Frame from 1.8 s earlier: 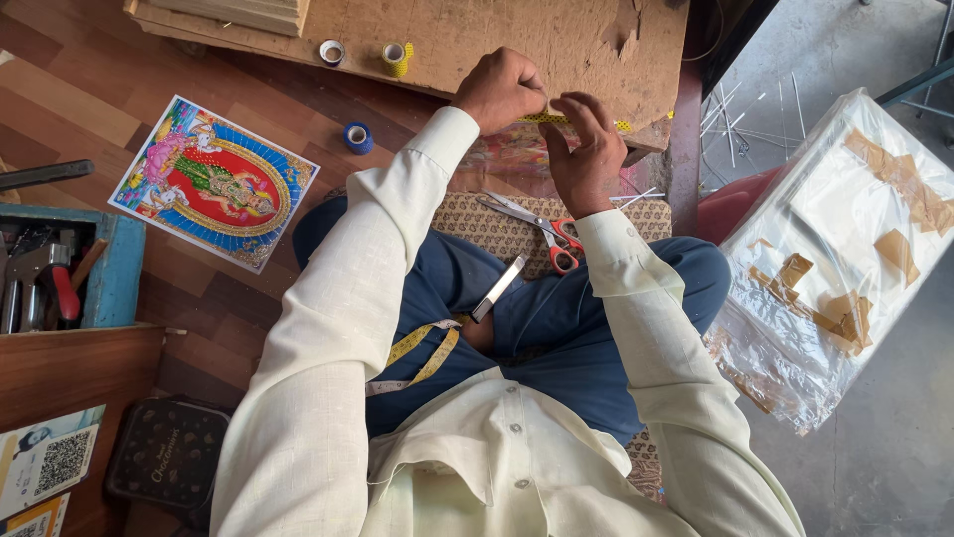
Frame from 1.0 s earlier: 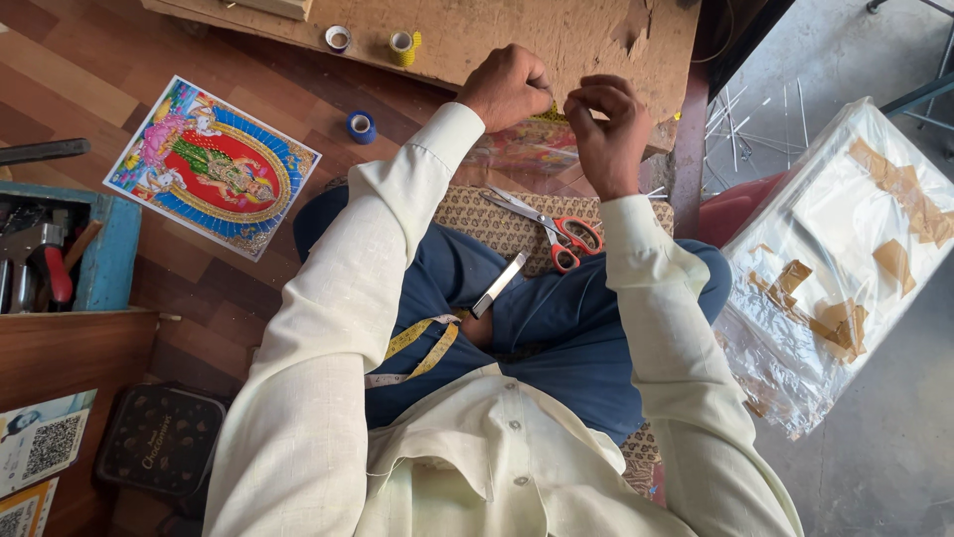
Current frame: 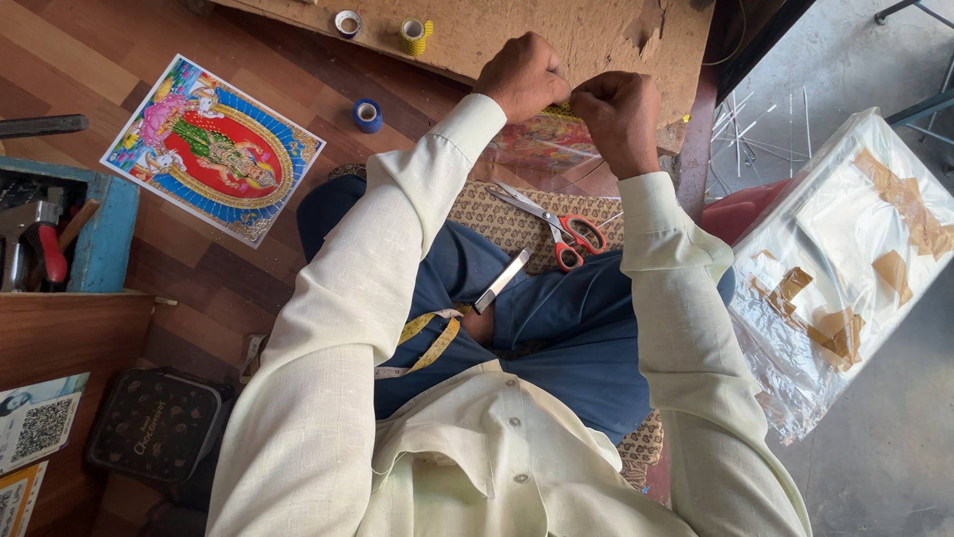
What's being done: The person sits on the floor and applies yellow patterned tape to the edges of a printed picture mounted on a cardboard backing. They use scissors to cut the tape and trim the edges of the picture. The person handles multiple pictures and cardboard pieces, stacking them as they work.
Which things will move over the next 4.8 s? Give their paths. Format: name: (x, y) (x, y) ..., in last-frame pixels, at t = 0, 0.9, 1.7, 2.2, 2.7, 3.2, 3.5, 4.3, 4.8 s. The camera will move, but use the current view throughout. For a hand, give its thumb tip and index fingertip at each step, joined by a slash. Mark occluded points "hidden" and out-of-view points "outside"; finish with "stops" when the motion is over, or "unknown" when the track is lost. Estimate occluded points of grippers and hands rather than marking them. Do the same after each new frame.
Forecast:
cardboard-backed deity picture with yellow border: (549, 136) (554, 136) (550, 136) (544, 125) (607, 91) (502, 74) (485, 24) (462, 36) (471, 37)
red-handled scissors: (553, 221) (553, 221) (553, 221) (553, 221) (553, 221) (553, 221) (551, 226) (568, 242) (570, 230)
left hand: (561, 93)/(554, 90) (539, 102)/(559, 97) (545, 109)/(533, 102) (546, 105)/(533, 93) (499, 162)/(509, 126) (505, 175)/(511, 161) (494, 157)/(500, 139) (506, 144)/(512, 129) (506, 153)/(512, 143)
right hand: (581, 99)/(580, 97) (573, 117)/(562, 105) (703, 120)/(701, 121) (627, 163)/(558, 170) (631, 175)/(624, 145) (556, 226)/(556, 219) (546, 242)/(562, 225) (554, 298)/(512, 238) (525, 281)/(519, 228)

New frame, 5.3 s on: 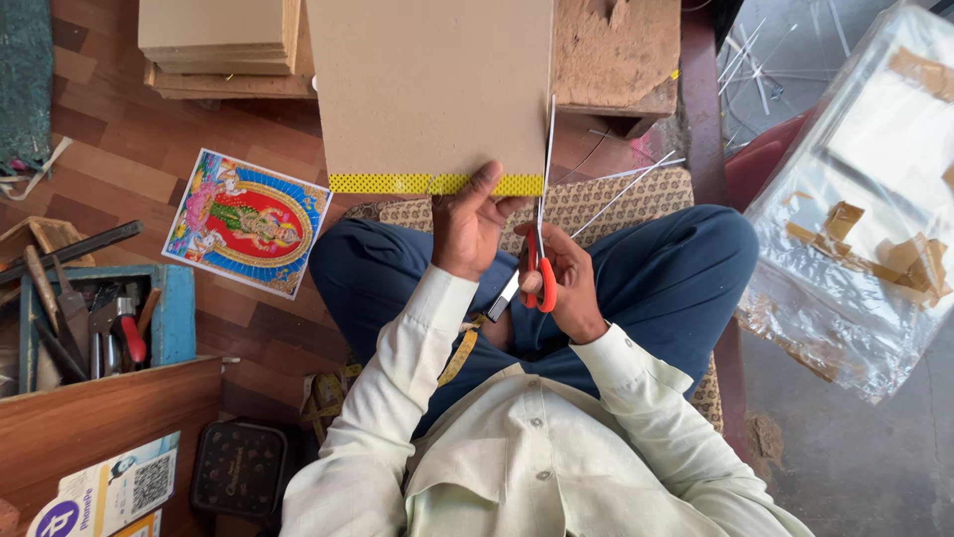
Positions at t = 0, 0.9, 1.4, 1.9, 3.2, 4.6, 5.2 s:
cardboard-backed deity picture with yellow border: (432, 52) (479, 62) (488, 73) (509, 87) (509, 133) (591, 108) (527, 73)
red-handled scissors: (541, 231) (569, 197) (579, 182) (599, 169) (631, 161) hidden (515, 238)
left hand: (491, 172)/(495, 156) (513, 201)/(520, 182) (515, 208)/(521, 186) (523, 219)/(527, 200) (505, 279)/(510, 265) (556, 252)/(572, 194) (410, 103)/(394, 77)
right hand: (521, 278)/(519, 230) (541, 246)/(544, 196) (549, 229)/(553, 188) (564, 209)/(572, 166) (584, 184)/(599, 157) (563, 188)/(575, 147) (543, 122)/(537, 120)

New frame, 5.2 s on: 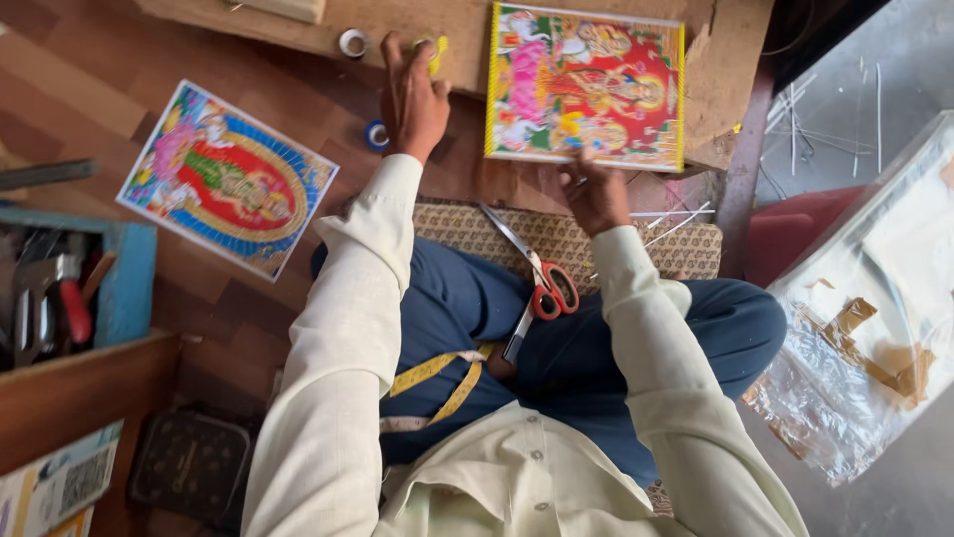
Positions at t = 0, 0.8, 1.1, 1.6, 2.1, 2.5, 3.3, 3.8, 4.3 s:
yellow patterned tape roll: (428, 55) (558, 193) (556, 201) (554, 196) (438, 163) (451, 159) (452, 155) stops
left hand: (442, 82)/(431, 48) (542, 205)/(551, 191) (541, 210)/(544, 202) (556, 216)/(541, 203) (463, 175)/(432, 174) (466, 162)/(455, 150) (467, 160)/(457, 152) (479, 160)/(464, 150) (477, 153)/(466, 146)
right hand: (583, 139)/(575, 133) (591, 199)/(576, 182) (576, 201)/(560, 189) (564, 194)/(565, 196) (653, 147)/(654, 160) (658, 153)/(654, 160) (657, 151)/(653, 162) (669, 151)/(669, 164) (669, 152)/(671, 167)

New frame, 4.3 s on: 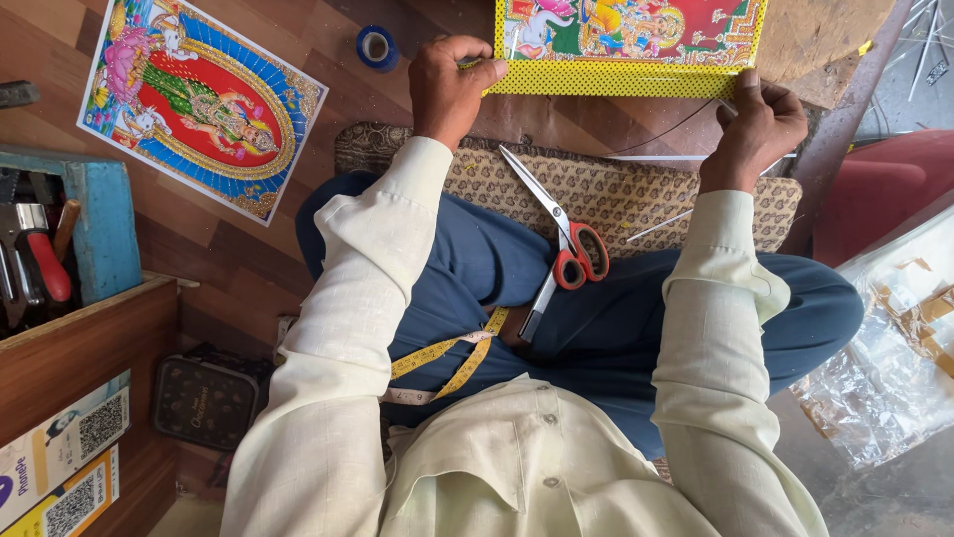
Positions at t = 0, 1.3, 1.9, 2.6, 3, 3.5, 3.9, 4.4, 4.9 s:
red-handled scissors: (560, 219) (560, 219) (560, 219) (560, 219) (562, 222) (557, 212) (552, 219) (516, 157) (516, 158)
yellow patterned tape roll: (471, 72) (467, 89) (479, 85) (481, 77) (478, 78) (480, 82) (494, 84) (509, 78) (505, 80)
left hand: (501, 65)/(487, 55) (495, 62)/(487, 60) (499, 57)/(501, 56) (499, 44)/(501, 43) (497, 44)/(498, 38) (507, 50)/(503, 46) (518, 44)/(514, 48) (521, 52)/(522, 56) (517, 52)/(513, 63)
right hand: (753, 67)/(751, 87) (753, 64)/(758, 55) (528, 128)/(562, 51) (603, 203)/(618, 177) (562, 254)/(568, 229) (562, 242)/(581, 211) (550, 234)/(538, 221) (523, 171)/(512, 161) (507, 180)/(509, 159)

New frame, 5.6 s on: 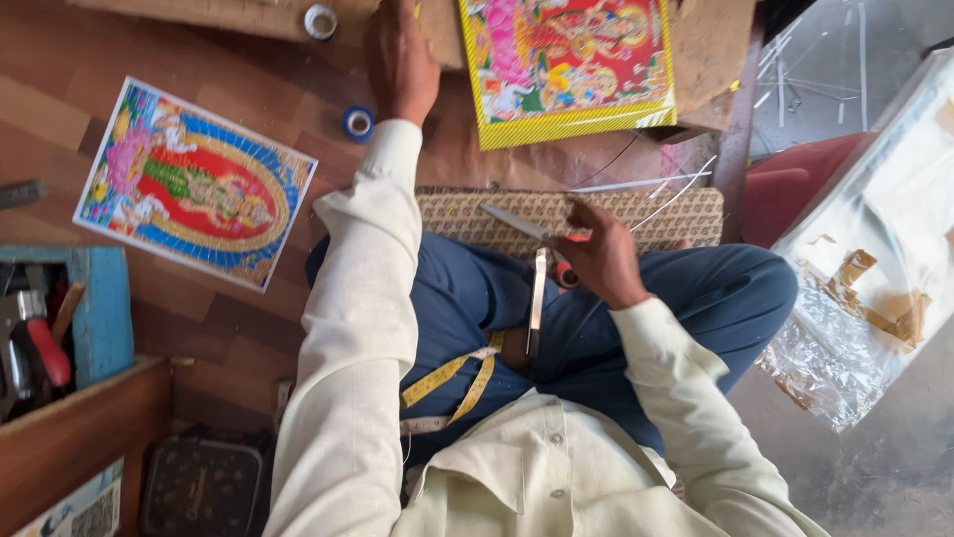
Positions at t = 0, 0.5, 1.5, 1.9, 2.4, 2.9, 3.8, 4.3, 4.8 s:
cardboard-backed deity picture with yellow border: (568, 60) (579, 37) (564, 149) (580, 150) (571, 155) (565, 159) (546, 145) (579, 152) (577, 151)
yellow patterned tape roll: (410, 15) (405, 30) (409, 43) stops
left hand: (431, 35)/outside (420, 22)/outside (478, 108)/(466, 81) (457, 80)/(456, 77) (456, 87)/(450, 93) (471, 76)/(470, 84) (441, 63)/(443, 77) (549, 134)/(562, 113) (522, 118)/(541, 108)
right hand: (559, 231)/(569, 197) (553, 82)/(559, 75) (630, 136)/(654, 79) (658, 137)/(658, 134) (667, 127)/(670, 143) (665, 119)/(703, 85) (577, 100)/(593, 108) (573, 94)/(588, 104) (569, 134)/(565, 111)

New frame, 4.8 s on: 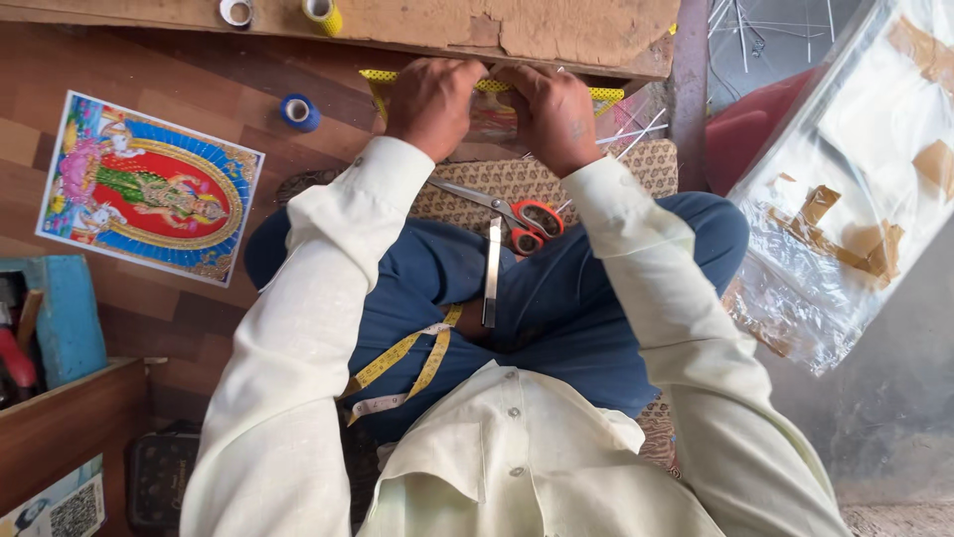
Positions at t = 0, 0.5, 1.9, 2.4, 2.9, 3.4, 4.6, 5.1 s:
cardboard-backed deity picture with yellow border: (492, 107) (514, 101) (509, 97) (499, 59) (402, 278) (438, 317) (457, 368) (439, 348)
red-handled scissors: (501, 207) (501, 207) (501, 207) (501, 207) (507, 204) (525, 197) (597, 167) (555, 181)
left hand: (463, 89)/(480, 75) (455, 78)/(448, 60) (398, 34)/(373, 31) outside (396, 21)/outside (465, 174)/(453, 125) (526, 240)/(533, 196) (478, 169)/(504, 172)
right hand: (511, 98)/(503, 75) (598, 88)/(602, 77) (595, 78)/(609, 61) (657, 55)/(655, 42) (524, 236)/(535, 211) (527, 202)/(528, 189) (635, 262)/(614, 151) (574, 205)/(562, 175)

